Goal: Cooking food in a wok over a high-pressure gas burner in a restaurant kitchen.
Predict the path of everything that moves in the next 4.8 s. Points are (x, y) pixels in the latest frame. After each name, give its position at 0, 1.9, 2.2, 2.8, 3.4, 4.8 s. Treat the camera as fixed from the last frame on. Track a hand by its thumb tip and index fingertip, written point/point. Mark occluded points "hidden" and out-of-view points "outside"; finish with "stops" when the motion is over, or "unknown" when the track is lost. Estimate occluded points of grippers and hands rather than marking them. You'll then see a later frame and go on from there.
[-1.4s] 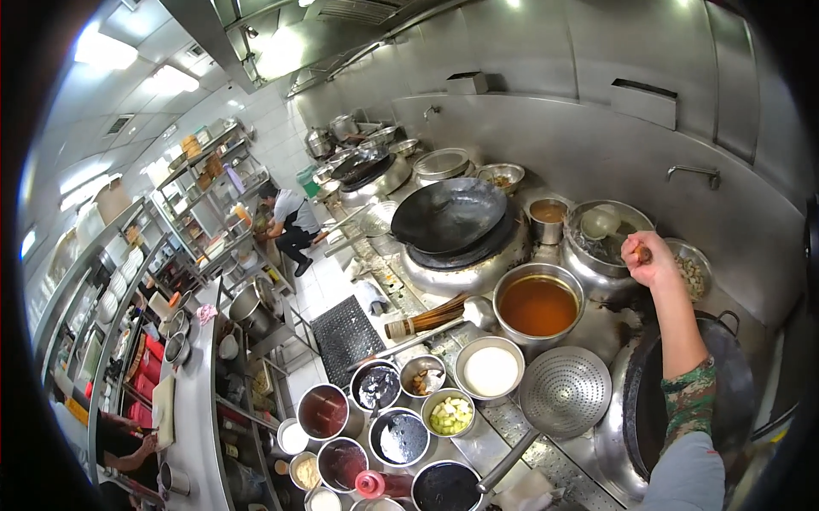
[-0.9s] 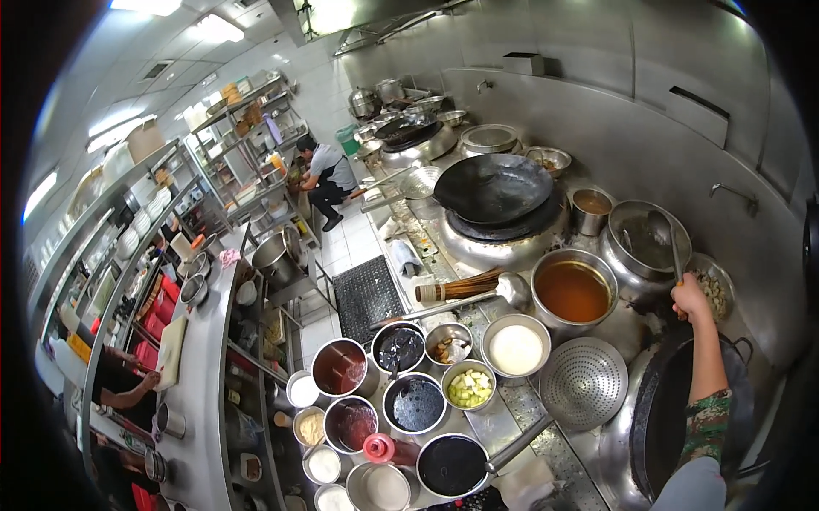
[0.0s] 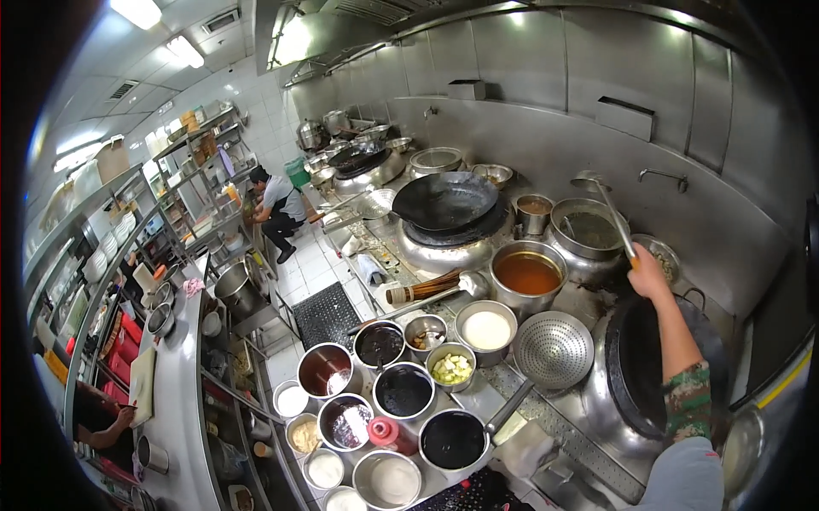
steel ladle with orange wooden handle: (613, 215) hidden hidden hidden hidden (676, 397)
left hand: outside outside outside outside outside (222, 315)/(225, 315)

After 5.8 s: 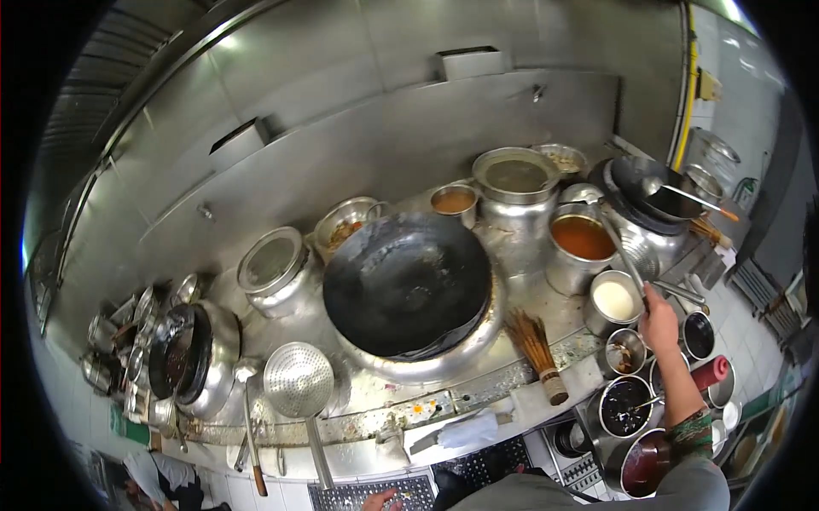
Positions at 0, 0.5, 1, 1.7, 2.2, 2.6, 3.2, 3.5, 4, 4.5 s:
steel ladle with dark wooden handle: (617, 245) (574, 260) stops
bamboo wok brush: (537, 356) (537, 356) (531, 237) (509, 229) (513, 289) (535, 349) (553, 357) (575, 335) (573, 332) (562, 329)
left hand: (396, 504)/(390, 496) (363, 485)/(359, 473) (367, 493)/(363, 487) (382, 505)/(378, 500) (336, 490)/(335, 482) (320, 503)/(320, 495) (319, 491)/(321, 485) (320, 486)/(323, 480) (327, 487)/(329, 479) (343, 478)/(345, 468)
right hand: (650, 315)/(647, 284) (551, 388)/(567, 362) (557, 269)/(560, 260) (524, 227)/(531, 227) (528, 294)/(532, 290) (557, 347)/(564, 352) (569, 364)/(573, 365) (590, 341)/(595, 341) (587, 340)/(591, 344) (606, 318)/(609, 325)

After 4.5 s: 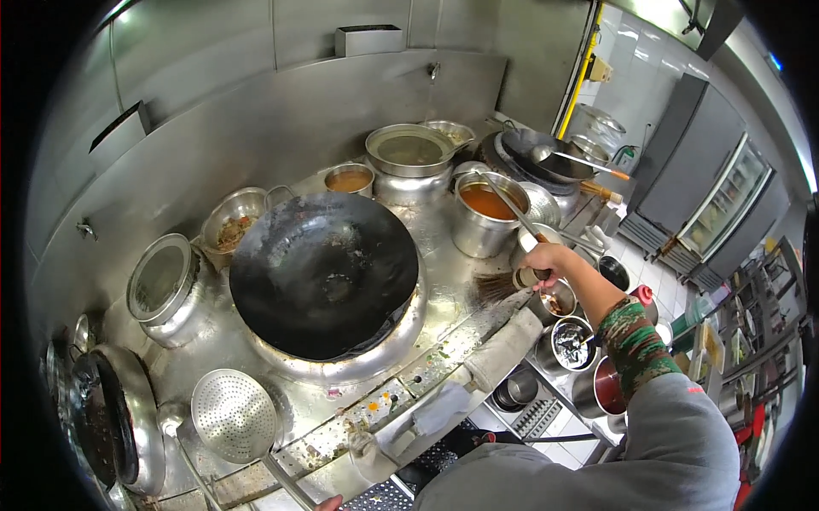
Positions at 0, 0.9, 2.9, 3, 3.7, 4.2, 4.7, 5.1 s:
bamboo wok brush: (505, 284) (531, 278) (535, 287) (528, 285) (550, 278) (521, 293) (505, 344) (507, 346)
left hand: (349, 502)/(344, 489) (354, 491)/(348, 477) outside/(337, 501) outside/(336, 503) (349, 502)/(344, 489) (411, 461)/(404, 441) (537, 266)/(535, 268) (526, 262)/(526, 265)
right hand: (547, 267)/(551, 273) (542, 278)/(548, 282) (542, 285)/(553, 293) (541, 288)/(551, 296) (552, 282)/(557, 288) (531, 302)/(538, 312) (526, 373)/(522, 352) (527, 367)/(518, 348)

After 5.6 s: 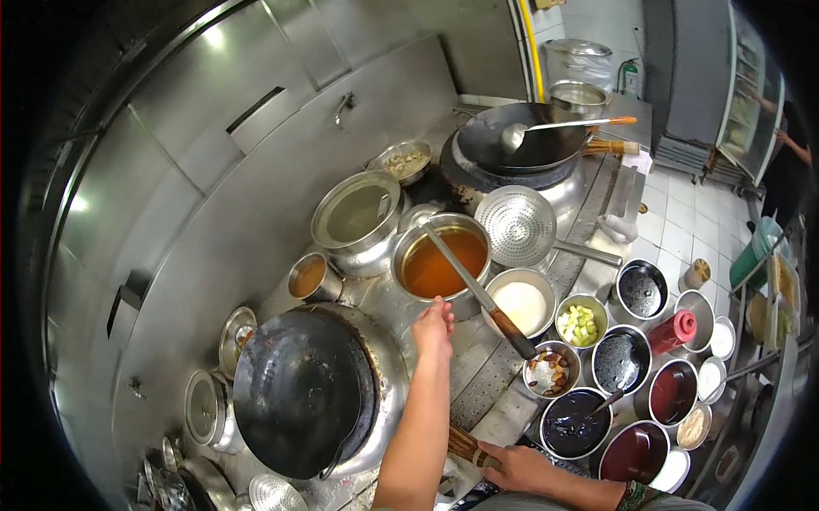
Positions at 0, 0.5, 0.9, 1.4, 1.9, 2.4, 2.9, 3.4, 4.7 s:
bamboo wok brush: (466, 446) (445, 422) (409, 465) outside outside outside (319, 507) outside (377, 493)
large perforated steel skimmer: (276, 496) (276, 496) (276, 496) (277, 501) (257, 475) stops
left hand: (441, 296)/(446, 304) outside/(323, 478) outside outside outside outside outside outside outside
right hand: (486, 474)/(484, 446) (471, 445)/(474, 422) (428, 469)/(441, 461) outside outside (326, 510)/(331, 509) (341, 504)/(326, 493) outside/(313, 504) (403, 474)/(393, 473)

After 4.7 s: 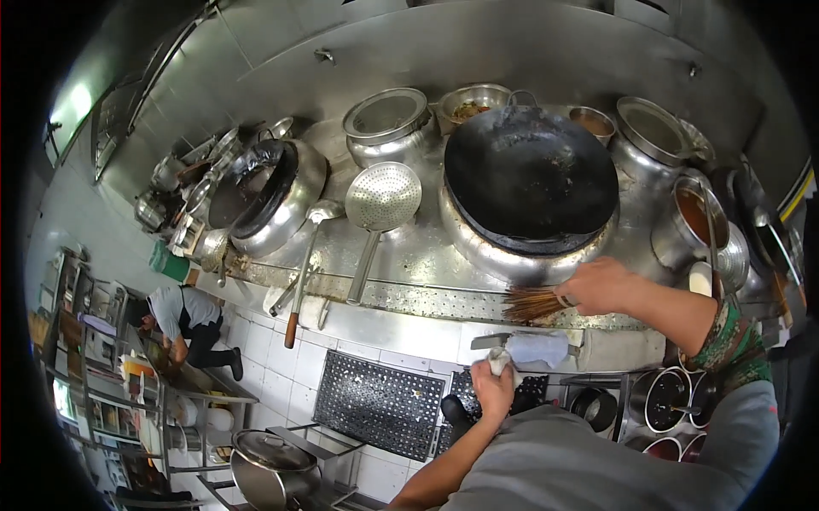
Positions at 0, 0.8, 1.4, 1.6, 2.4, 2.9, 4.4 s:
bamboo wok brush: (537, 301) (572, 312) (552, 304) (522, 298) (547, 307) (599, 297) (623, 303)
crumpled white cloth: (502, 364) (506, 307) (436, 332) (446, 332) (462, 333) (453, 338) (453, 338)
left hand: (504, 366)/(495, 362) (497, 321)/(501, 303) (440, 342)/(433, 329) (450, 342)/(442, 327) (471, 345)/(455, 325) (442, 362)/(421, 333) (305, 396)/(291, 384)
right hand: (588, 305)/(574, 298) (623, 331)/(606, 315) (581, 321)/(579, 313) (555, 313)/(550, 304) (581, 330)/(569, 318) (606, 328)/(609, 323) (363, 400)/(362, 380)

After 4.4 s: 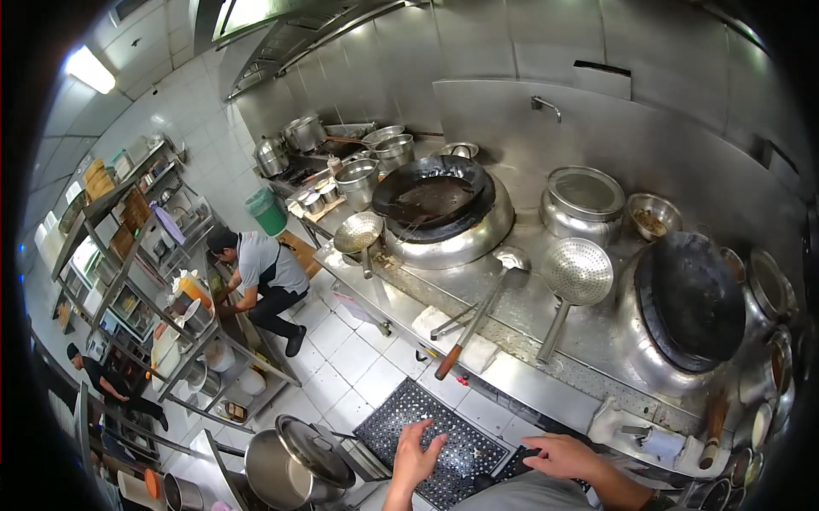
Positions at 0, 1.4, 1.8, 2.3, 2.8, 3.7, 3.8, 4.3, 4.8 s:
steel ladle with brown wooden handle: (481, 310) (442, 207) (423, 208) (434, 201) (472, 218) (489, 300) (494, 313) (476, 295) (488, 306)
fine mesh strainer with wire handle: (417, 215) (417, 215) (417, 215) (418, 214) (397, 204) (399, 204) (404, 206) (414, 207) (414, 207)
left hand: (445, 438)/(430, 421) (322, 293)/(324, 296) (361, 276)/(365, 266) (419, 250)/(429, 256) (368, 222)/(375, 227) (368, 235)/(371, 225) (374, 233)/(377, 222) (382, 229)/(386, 217) (373, 228)/(375, 211)
right hand: (527, 461)/(526, 440) (428, 248)/(444, 239) (420, 234)/(427, 233) (427, 239)/(438, 234) (463, 286)/(479, 262) (466, 367)/(484, 359) (474, 382)/(491, 372) (444, 376)/(465, 374) (461, 375)/(470, 371)

